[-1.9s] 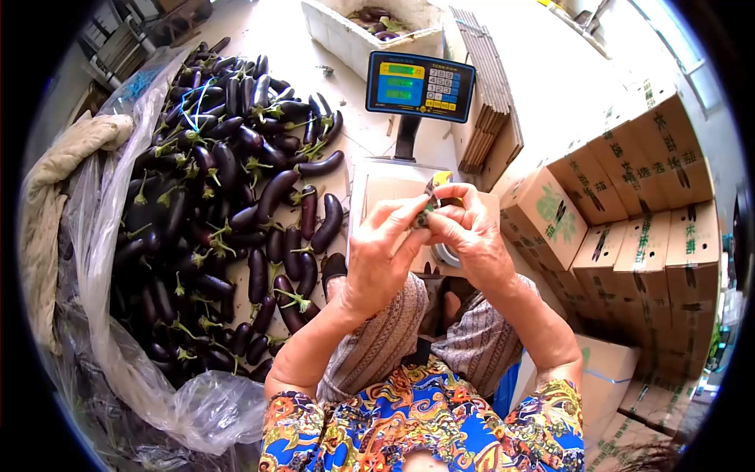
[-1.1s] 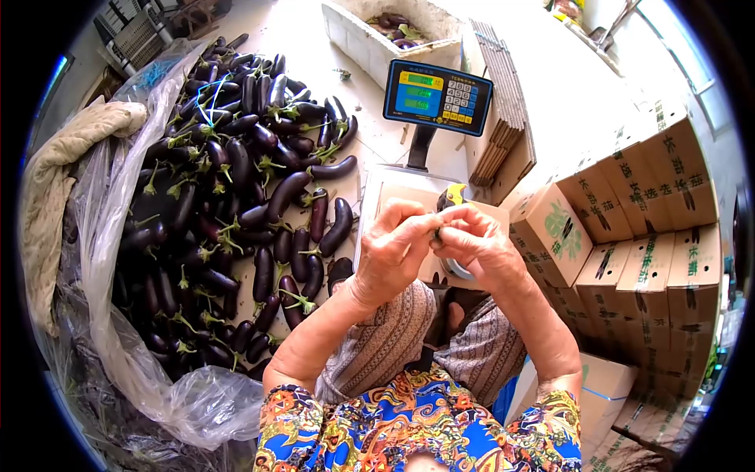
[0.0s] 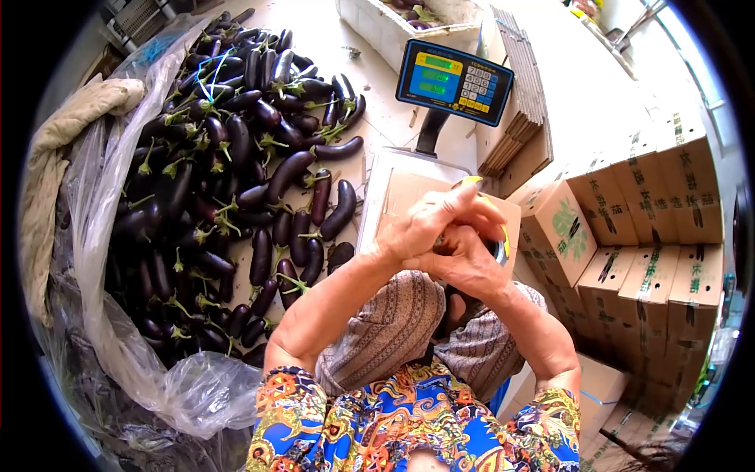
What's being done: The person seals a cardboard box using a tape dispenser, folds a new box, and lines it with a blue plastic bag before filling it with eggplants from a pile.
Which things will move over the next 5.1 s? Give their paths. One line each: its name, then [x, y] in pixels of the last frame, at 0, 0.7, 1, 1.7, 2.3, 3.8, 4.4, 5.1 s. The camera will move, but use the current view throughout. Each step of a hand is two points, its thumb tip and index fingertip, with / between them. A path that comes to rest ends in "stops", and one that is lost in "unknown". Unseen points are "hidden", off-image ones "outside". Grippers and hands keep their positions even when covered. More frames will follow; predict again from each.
yellow tape dispenser: [491, 212] [491, 212] [491, 212] [502, 207] [490, 214] [521, 165] [537, 218] [511, 234]
left hand: [469, 181]/[499, 217] [494, 245]/[474, 161] [493, 200]/[466, 121] [475, 242]/[481, 230] [443, 39]/[448, 37] [409, 198]/[416, 184] [468, 198]/[472, 214] [445, 202]/[449, 206]
right hand: [409, 255]/[413, 255] [542, 162]/[459, 146] [497, 166]/[425, 164] [504, 223]/[506, 205] [481, 239]/[490, 210] [527, 217]/[536, 158] [514, 262]/[521, 213] [495, 268]/[522, 213]

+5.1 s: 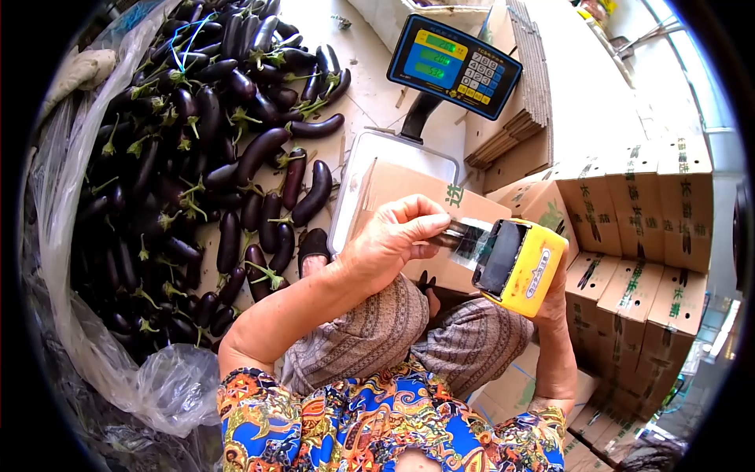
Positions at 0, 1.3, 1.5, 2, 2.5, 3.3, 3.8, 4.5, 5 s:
yellow tape dispenser: [514, 264] [459, 233] [445, 227] [412, 217] [405, 216] [414, 220] stops
left hand: [440, 214]/[443, 217] [305, 176]/[305, 181] [301, 177]/[301, 182] [290, 185]/[292, 188] [332, 198]/[332, 200] [292, 190]/[292, 193] [349, 204]/[348, 204] [354, 183]/[354, 170] [366, 164]/[375, 154]
right hand: [485, 288]/[521, 229] [471, 268]/[476, 207] [464, 259]/[462, 199] [432, 245]/[427, 190] [427, 248]/[415, 188] [437, 253]/[425, 188] [434, 245]/[421, 191] [442, 243]/[428, 193] [442, 243]/[429, 191]

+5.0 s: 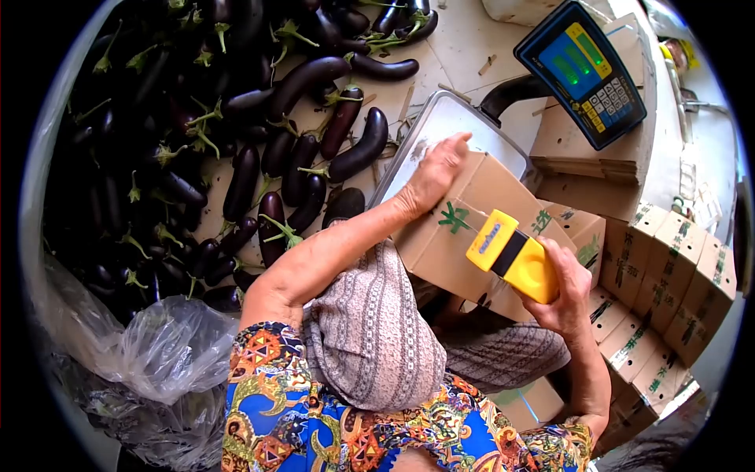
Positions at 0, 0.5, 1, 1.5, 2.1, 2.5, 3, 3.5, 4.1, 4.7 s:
yellow tape dispenser: [513, 256] [517, 246] [546, 270] [561, 318] [538, 296] [532, 291] [531, 289] [510, 288] [530, 279] [497, 286]
left hand: [460, 150]/[466, 134] [483, 137]/[481, 129] [510, 165]/[503, 122] [504, 156]/[498, 113] [505, 167]/[524, 135] [520, 230]/[551, 192] [551, 271]/[571, 245] stops
right hand: [524, 285]/[542, 234] [521, 279]/[551, 230] [549, 298]/[574, 251] [552, 333]/[579, 311] [526, 303]/[552, 290] [519, 298]/[546, 286] [518, 295]/[544, 284] [505, 297]/[523, 287] [509, 267]/[517, 256] [497, 291]/[504, 274]

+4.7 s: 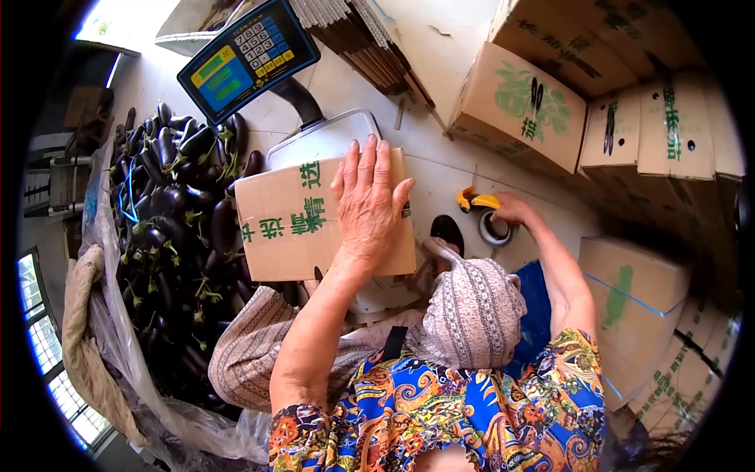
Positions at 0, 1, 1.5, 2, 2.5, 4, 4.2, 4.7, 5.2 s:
cardboard box with green print: [323, 217] [333, 223] [340, 224] [427, 199] [570, 92] [572, 79] stops
foldable cardboard box: [407, 65] [407, 65] [407, 65] [407, 65] [407, 65] [407, 65] [407, 65] [394, 14] [457, 87]
left hand: [406, 182]/[384, 144] [220, 205]/[242, 183] [247, 194]/[277, 178] [312, 140]/[341, 129] [446, 44]/[470, 48] [412, 81]/[408, 54] [371, 105]/[365, 84] [392, 52]/[373, 25] [367, 82]/[359, 55]
right hand: [491, 220]/[489, 197] [415, 132]/[388, 133] [411, 161]/[395, 169] [527, 183]/[494, 189] [666, 167]/[655, 144] [517, 143]/[520, 140] [408, 38]/[433, 28] [404, 18]/[415, 11] [513, 159]/[503, 91]

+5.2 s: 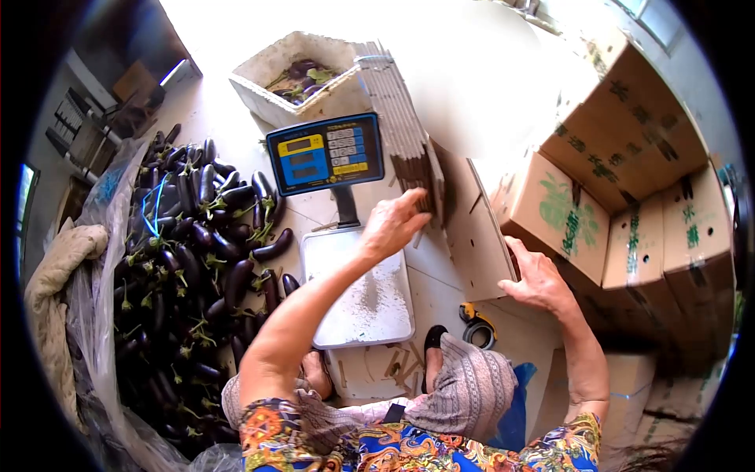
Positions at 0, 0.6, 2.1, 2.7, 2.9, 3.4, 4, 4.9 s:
foldable cardboard box: [474, 227] [549, 295] [332, 341] [343, 337] [329, 339] [331, 313] [360, 298] [346, 311]
left hand: [424, 216]/[422, 194] [374, 322]/[382, 305] [227, 294]/[224, 278] [301, 350]/[280, 348] [300, 332]/[298, 327] [216, 315]/[256, 308] [205, 349]/[218, 313] [248, 274]/[264, 259]
right hand: [506, 281]/[507, 237] [595, 327]/[594, 310] [398, 320]/[407, 314] [349, 284]/[363, 275] [377, 346]/[382, 327] [341, 343]/[311, 313] [346, 331]/[319, 306] [373, 347]/[384, 285]

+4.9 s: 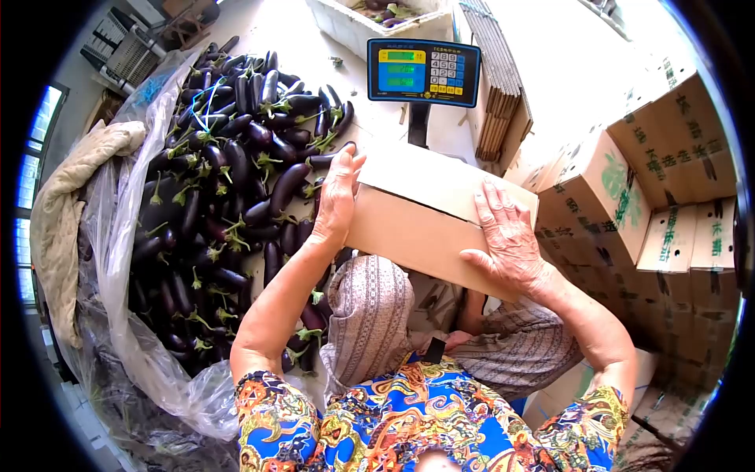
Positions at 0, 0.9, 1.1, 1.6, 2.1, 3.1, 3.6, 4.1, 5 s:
yellow tape dispenser: hidden [524, 276] [524, 276] [524, 276] [530, 265] [468, 193] [460, 193] [455, 192] [411, 189]
foldable cardboard box: [436, 215] [448, 214] [451, 218] [445, 222] [443, 223] [414, 209] [386, 211] stops
left hand: [342, 155]/[353, 148] [391, 150]/[393, 142] [400, 157]/[392, 136] [389, 144]/[387, 140] [390, 143]/[388, 140] [383, 141]/[379, 128] [406, 167]/[421, 174] [398, 156]/[420, 170] [333, 161]/[341, 170]
right hand: [460, 255]/[482, 195] [510, 188]/[519, 168] [494, 204]/[519, 177] [526, 276]/[535, 259] [532, 274]/[545, 264] [471, 228]/[494, 181] [470, 231]/[494, 184] [467, 230]/[490, 183] [444, 239]/[458, 170]

